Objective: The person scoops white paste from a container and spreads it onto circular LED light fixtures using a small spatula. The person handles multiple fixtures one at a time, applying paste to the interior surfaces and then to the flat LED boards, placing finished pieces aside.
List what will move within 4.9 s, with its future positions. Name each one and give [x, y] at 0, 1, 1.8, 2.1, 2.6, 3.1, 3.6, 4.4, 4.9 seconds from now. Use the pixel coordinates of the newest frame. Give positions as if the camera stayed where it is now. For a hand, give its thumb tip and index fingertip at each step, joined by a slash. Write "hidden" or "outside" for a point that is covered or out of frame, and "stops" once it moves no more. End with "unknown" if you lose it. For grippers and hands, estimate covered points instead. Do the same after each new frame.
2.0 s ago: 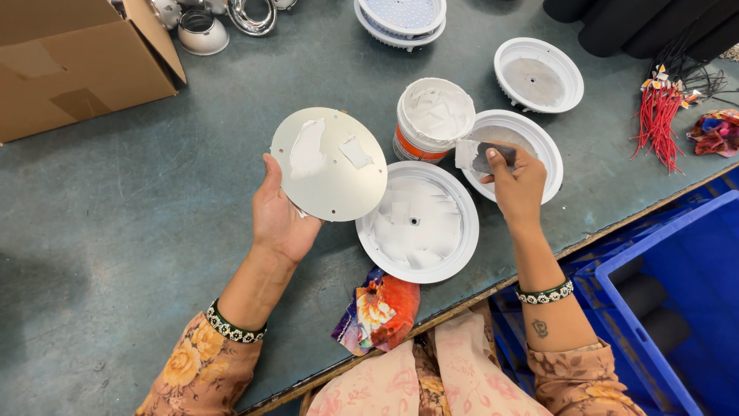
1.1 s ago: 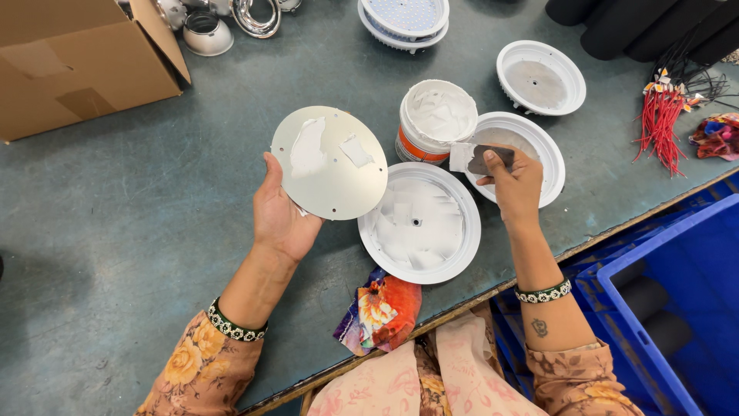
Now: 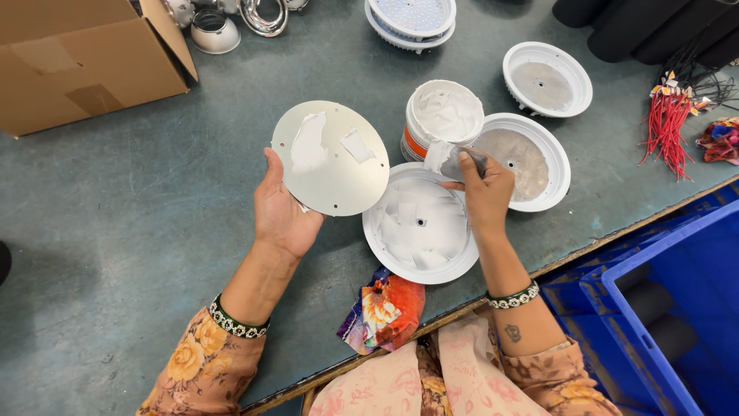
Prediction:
round LED board with metal back: [330, 158] [326, 154] [326, 155] [340, 161] [327, 169] [321, 160] [319, 157] [313, 153] [314, 153]
small spatula with dark handle: [454, 161] [428, 147] [479, 119] [438, 150] [378, 210] [501, 163] [503, 152] [481, 160] [502, 158]
left hand: [266, 149]/[309, 131] [259, 147]/[302, 126] [258, 147]/[303, 125] [275, 149]/[323, 133] [262, 155]/[310, 134] [251, 150]/[297, 128] [250, 148]/[294, 126] [241, 147]/[287, 122] [242, 146]/[289, 122]
right hand: [463, 154]/[456, 150] [447, 147]/[441, 146] [498, 122]/[492, 121] [442, 156]/[438, 141] [388, 244]/[372, 217] [512, 163]/[506, 155] [508, 145]/[505, 139] [486, 152]/[481, 147] [510, 152]/[506, 145]

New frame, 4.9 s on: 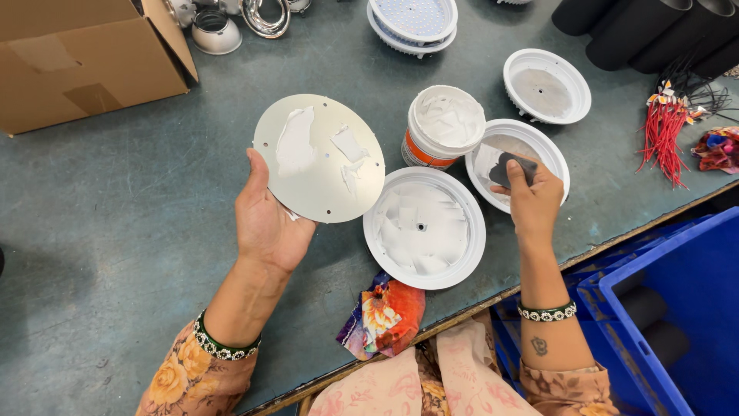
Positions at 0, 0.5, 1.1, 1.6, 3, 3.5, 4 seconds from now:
small spatula with dark handle: [503, 168] [484, 170] [463, 174] [381, 188] [414, 157] [429, 167] [527, 153]
left hand: [248, 149]/[295, 127] [247, 148]/[294, 125] [246, 148]/[293, 123] [245, 152]/[298, 128] [234, 148]/[282, 121] stops
right hand: [512, 162]/[508, 155] [490, 164]/[487, 158] [469, 167]/[465, 159] [402, 211]/[379, 196] [422, 163]/[412, 156] [437, 175]/[429, 168] [539, 156]/[540, 149]

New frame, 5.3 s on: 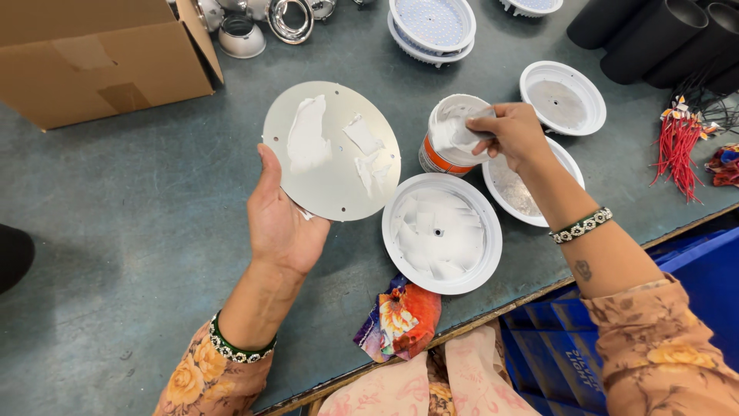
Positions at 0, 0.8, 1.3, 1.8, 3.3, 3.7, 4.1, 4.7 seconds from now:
round LED board with metal back: [331, 150] [336, 159] [324, 152] [322, 149] [371, 184] [391, 195] stops
small spatula with dark handle: [477, 127] [393, 209] [494, 158] [479, 134] [401, 233] [424, 169] [418, 197] [427, 191]
left hand: [260, 146]/[308, 120] [263, 148]/[313, 127] [249, 145]/[297, 119] [248, 146]/[294, 118] [311, 165]/[357, 152] [342, 174]/[371, 149] [345, 174]/[371, 143] [343, 173]/[371, 141]
right hand: [472, 117]/[472, 120] [411, 234]/[398, 226] [509, 162]/[502, 150] [480, 131]/[473, 130] [424, 259]/[406, 250] [449, 184]/[439, 175] [449, 211]/[432, 206] [462, 207]/[441, 203]

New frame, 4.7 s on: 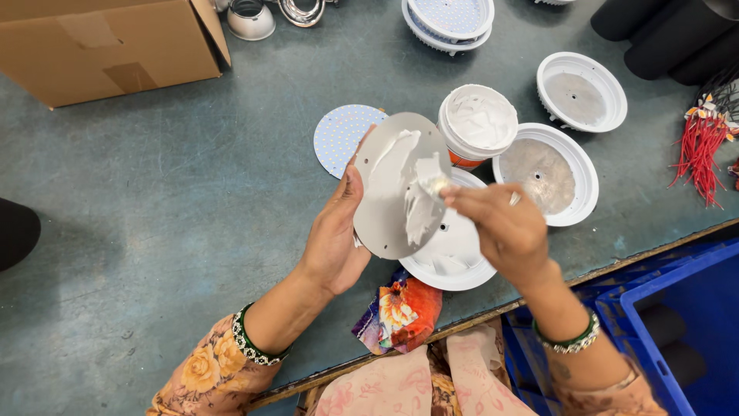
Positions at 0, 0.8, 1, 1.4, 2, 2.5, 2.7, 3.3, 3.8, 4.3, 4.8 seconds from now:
round LED board with metal back: [402, 185] [409, 201] [410, 200] [409, 198] [407, 195] [407, 194] [400, 193] [400, 190] [373, 174] [389, 181] [383, 178]
small spatula with dark handle: [438, 185] [435, 188] [451, 186] [464, 182] [438, 170] [458, 176] [455, 194] [436, 159] [415, 237] [417, 181] [420, 229]
left hand: [350, 165]/[380, 132] [358, 174]/[392, 152] [357, 174]/[392, 156] [349, 169]/[396, 156] [349, 167]/[391, 151] [345, 169]/[389, 156] [339, 167]/[383, 152] [342, 167]/[383, 148] [313, 158]/[353, 136] [336, 167]/[361, 131] [333, 165]/[364, 141]
right hand: [474, 202]/[452, 198] [471, 201]/[449, 202] [482, 197]/[465, 195] [491, 200]/[473, 200] [469, 185]/[454, 182] [494, 187]/[476, 186] [488, 206]/[467, 206] [461, 177]/[450, 164] [440, 254]/[428, 243] [448, 192]/[431, 181] [462, 237]/[447, 233]

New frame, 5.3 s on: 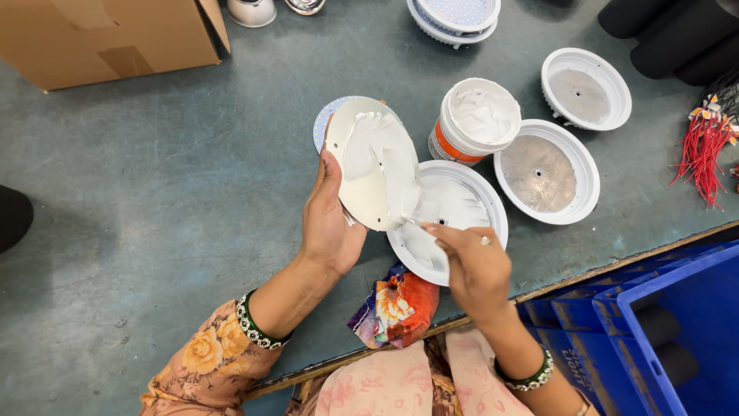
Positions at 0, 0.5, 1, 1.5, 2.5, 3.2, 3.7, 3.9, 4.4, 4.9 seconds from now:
round LED board with metal back: [372, 164] [372, 163] [395, 176] [384, 178] [381, 181] [373, 176] [365, 176] [365, 176] [372, 172] [364, 168]
small spatula with dark handle: [418, 224] [404, 219] [435, 140] [402, 156] [396, 150] [374, 180] [359, 202] [364, 204] [384, 216] [404, 235]
left hand: [324, 151]/[350, 122] [326, 156]/[349, 121] [353, 164]/[371, 126] [355, 168]/[367, 124] [360, 167]/[366, 125] [324, 150]/[359, 121] [301, 140]/[370, 125] [299, 138]/[369, 125] [312, 143]/[368, 131] [300, 140]/[355, 124]
right hand: [444, 235]/[434, 224] [431, 238]/[416, 223] [446, 140]/[444, 125] [409, 160]/[406, 145] [397, 150]/[393, 133] [376, 190]/[369, 171] [385, 221]/[366, 206] [392, 231]/[379, 219] [414, 240]/[397, 233] [437, 260]/[417, 254]

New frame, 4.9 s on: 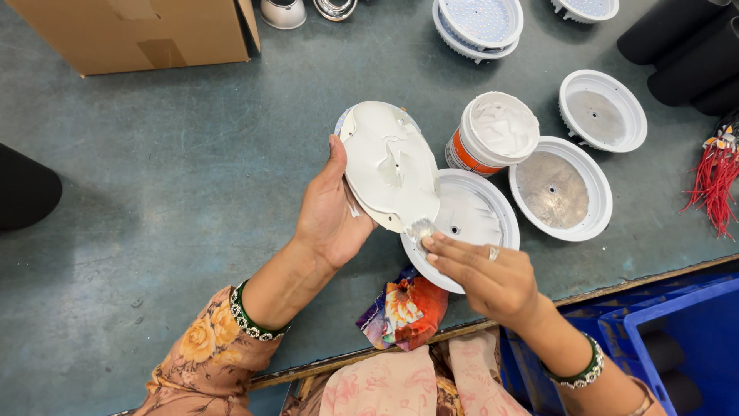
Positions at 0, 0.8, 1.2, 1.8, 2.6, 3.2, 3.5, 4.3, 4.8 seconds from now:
round LED board with metal back: [389, 166] [413, 176] [416, 174] [418, 181] [414, 183] [436, 191] [479, 209] [456, 229] [457, 227]
small spatula with dark handle: [424, 235] [415, 177] [440, 182] [434, 194] [447, 236] [601, 268] [622, 276] [594, 278] [591, 272]
left hand: [332, 135]/[384, 124] [365, 150]/[399, 126] [366, 148]/[399, 125] [371, 155]/[403, 133] [361, 157]/[401, 148] [398, 155]/[428, 151] [471, 235]/[496, 214] [448, 272]/[480, 248] [458, 266]/[485, 239]
right hand: [454, 261]/[436, 253] [444, 193]/[428, 180] [479, 196]/[460, 182] [467, 209]/[452, 196] [473, 254]/[463, 246] [616, 273]/[616, 268] [638, 285]/[633, 282] [609, 284]/[605, 279] [616, 284]/[612, 276]

